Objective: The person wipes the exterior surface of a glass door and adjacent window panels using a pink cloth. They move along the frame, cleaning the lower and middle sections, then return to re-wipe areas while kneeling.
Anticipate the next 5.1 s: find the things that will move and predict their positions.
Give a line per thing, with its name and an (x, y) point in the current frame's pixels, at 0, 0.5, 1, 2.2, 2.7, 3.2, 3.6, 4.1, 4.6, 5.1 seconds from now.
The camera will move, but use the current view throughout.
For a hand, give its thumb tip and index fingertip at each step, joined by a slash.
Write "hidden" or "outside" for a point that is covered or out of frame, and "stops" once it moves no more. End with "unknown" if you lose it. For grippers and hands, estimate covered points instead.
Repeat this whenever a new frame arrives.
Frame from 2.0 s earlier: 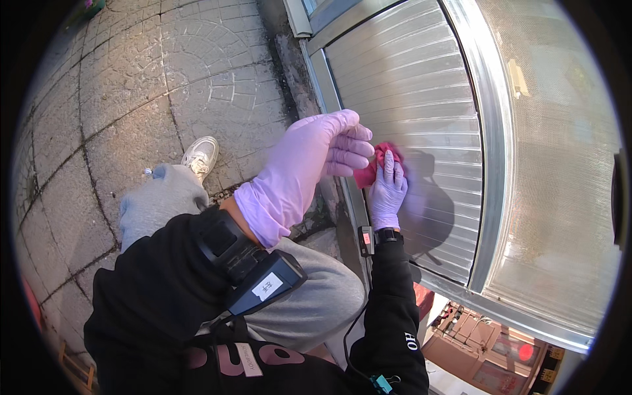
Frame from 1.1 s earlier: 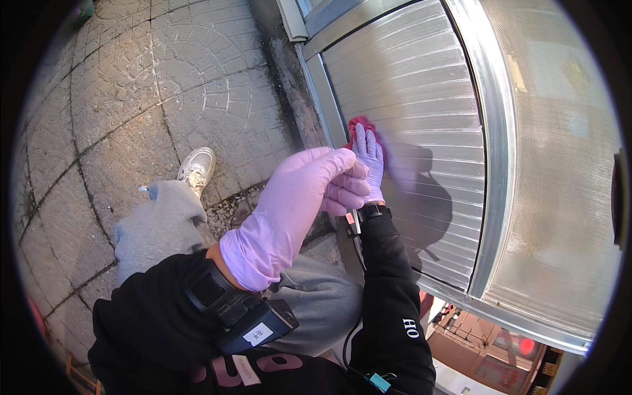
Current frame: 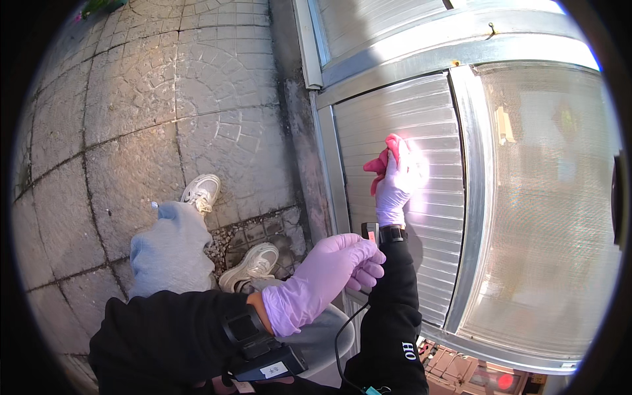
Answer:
pink cloth: (387, 160) (337, 147) (358, 92) (331, 188) (358, 293) (403, 315) (400, 340) (391, 342) (422, 263) (410, 305)
aluminum sliding screen door: (507, 207) (507, 207) (507, 207) (507, 207) (507, 207) (474, 232) (474, 246) (470, 281) (472, 327) (466, 357)
left hand: (370, 240)/(378, 258) (356, 224)/(367, 242) (357, 203)/(370, 220) (356, 228)/(370, 244) (360, 236)/(367, 246) (363, 222)/(366, 231) (344, 201)/(348, 211) (349, 205)/(355, 216) (349, 202)/(356, 213) (342, 199)/(348, 209)
right hand: (391, 158)/(396, 148) (339, 151)/(341, 139) (357, 102)/(361, 85) (326, 194)/(330, 178) (349, 296)/(353, 284) (392, 318)/(395, 315) (392, 339)/(393, 338) (390, 340)/(400, 333) (414, 269)/(426, 258) (414, 303)/(424, 294)

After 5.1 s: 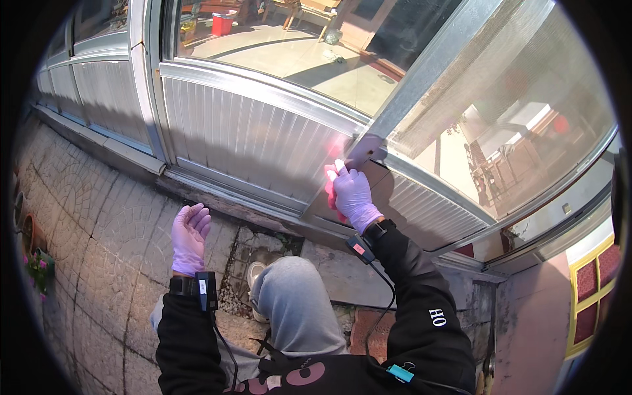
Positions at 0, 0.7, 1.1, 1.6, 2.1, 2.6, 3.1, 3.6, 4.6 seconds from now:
pink cloth: (334, 188) (367, 204) (366, 205) (361, 229) (287, 222) (294, 105) (291, 123) (217, 95) (190, 109)
aluminum sliding screen door: (464, 153) (487, 171) (487, 168) (436, 158) stops
left hand: (184, 204)/(198, 203) (184, 208)/(197, 209) (203, 200)/(216, 201) (263, 220)/(279, 224) (271, 214)/(291, 210) (319, 127)/(309, 110) (300, 123)/(299, 110) (229, 99)/(223, 84) (201, 107)/(193, 106)
right hand: (335, 183)/(330, 169) (371, 199)/(366, 188) (371, 199)/(366, 188) (372, 217)/(382, 173) (293, 259)/(291, 219) (366, 256)/(367, 237) (347, 277)/(340, 257) (329, 268)/(317, 249) (316, 266)/(308, 253)

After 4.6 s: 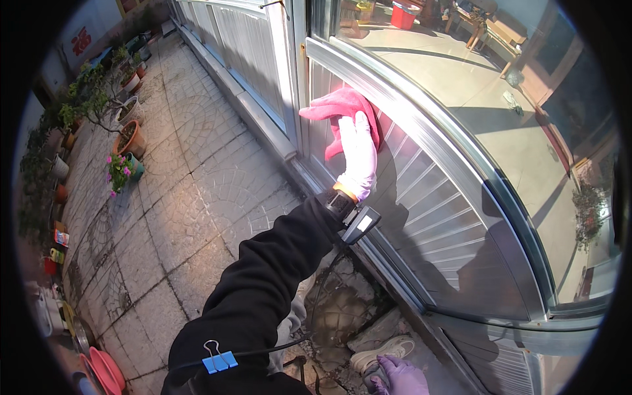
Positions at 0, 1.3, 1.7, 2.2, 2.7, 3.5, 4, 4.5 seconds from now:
pink cloth: (342, 115) (359, 210) (435, 191) (389, 223) (414, 246) (418, 262) (494, 273) (438, 290)
left hand: (356, 121)/(347, 111) (362, 200)/(360, 204) (449, 214)/(431, 180) (404, 220)/(400, 223) (429, 258)/(424, 241) (437, 278)/(438, 266) (492, 304)/(494, 283) (437, 298)/(452, 285)
right hand: (376, 380)/(382, 359) outside/(365, 373) (364, 391)/(372, 369) outside/(365, 373) outside/(372, 380) outside/(371, 388) outside/(373, 392) outside

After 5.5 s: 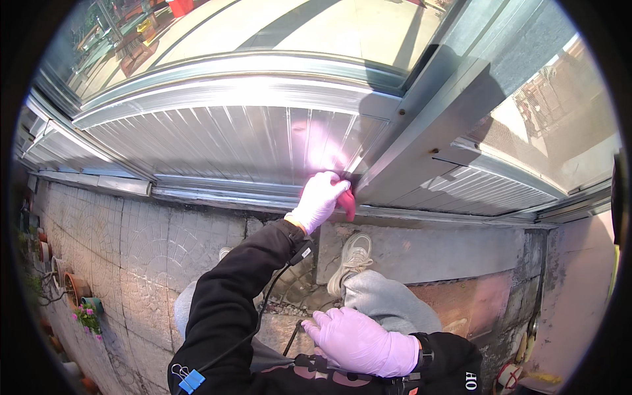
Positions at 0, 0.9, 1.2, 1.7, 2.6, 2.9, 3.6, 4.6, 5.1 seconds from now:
pink cloth: (345, 198) (333, 200) (253, 186) (286, 192) (154, 177) (155, 178) (80, 134) (144, 104) (370, 113)
left hand: (340, 195)/(346, 184) (329, 195)/(327, 193) (264, 194)/(259, 196) (289, 182)/(282, 183) (159, 173)/(160, 173) (157, 174)/(156, 173) (88, 130)/(80, 124) (168, 94)/(159, 81) (393, 124)/(390, 88)
right hand: (319, 348)/(311, 323) (333, 347)/(324, 327) (333, 347)/(321, 319) (307, 333)/(296, 308) (326, 308)/(315, 279) (318, 305)/(306, 277) (318, 300)/(311, 276) (321, 336)/(313, 313) (332, 329)/(327, 307)

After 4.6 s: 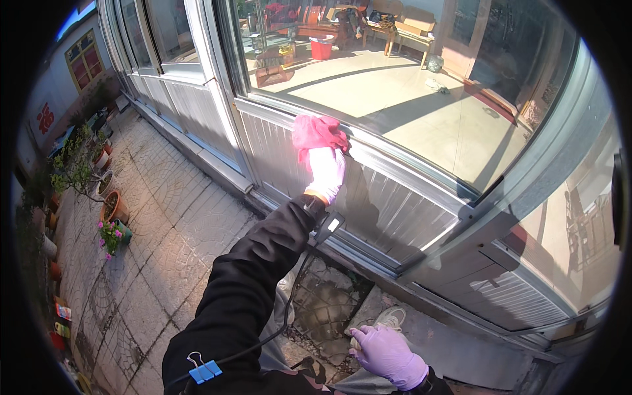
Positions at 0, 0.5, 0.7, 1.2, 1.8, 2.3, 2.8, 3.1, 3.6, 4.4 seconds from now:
pink cloth: (320, 135) (453, 212) (429, 198) (273, 134) (340, 161) (304, 171) (352, 286) (344, 288) (346, 291) (353, 294)
left hand: (339, 140)/(337, 128) (463, 223)/(468, 200) (420, 207)/(430, 189) (282, 118)/(283, 117) (336, 155)/(334, 138) (306, 161)/(316, 159) (354, 262)/(372, 266) (352, 298)/(354, 290) (327, 274)/(339, 263) (319, 272)/(331, 267)
right hand: (353, 352)/(355, 333) (362, 351)/(366, 335) (371, 348)/(377, 337) (363, 341)/(368, 328) (365, 336)/(373, 324) (359, 312)/(361, 293) (363, 312)/(381, 275) (341, 316)/(352, 285) (393, 294)/(388, 281) (405, 296)/(410, 279)

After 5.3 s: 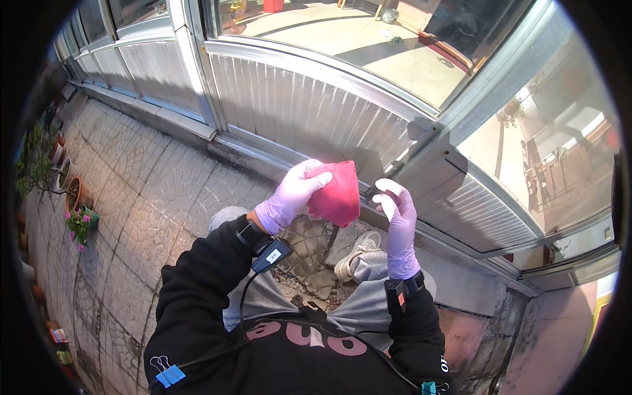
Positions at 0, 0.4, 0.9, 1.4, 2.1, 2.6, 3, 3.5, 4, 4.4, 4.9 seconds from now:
pink cloth: (336, 192) (338, 182) (354, 205) (364, 202) (378, 202) (365, 195) (362, 207) (341, 80) (341, 103) (245, 67) (246, 121)
left hand: (334, 173)/(335, 173) (314, 144)/(321, 135) (353, 191)/(363, 179) (335, 205)/(329, 200) (328, 191)/(328, 172) (369, 236)/(373, 222) (360, 214)/(368, 191) (354, 92)/(340, 68) (333, 118)/(349, 104) (253, 70)/(236, 56) (244, 107)/(244, 108)
right hand: (375, 200)/(373, 183) (362, 205)/(350, 188) (369, 185)/(352, 181) (390, 181)/(370, 180) (405, 179)/(385, 182) (381, 193)/(367, 189) (379, 192)/(362, 199) (375, 222)/(369, 216) (367, 222)/(364, 217) (354, 220)/(351, 216) (346, 222)/(342, 221)

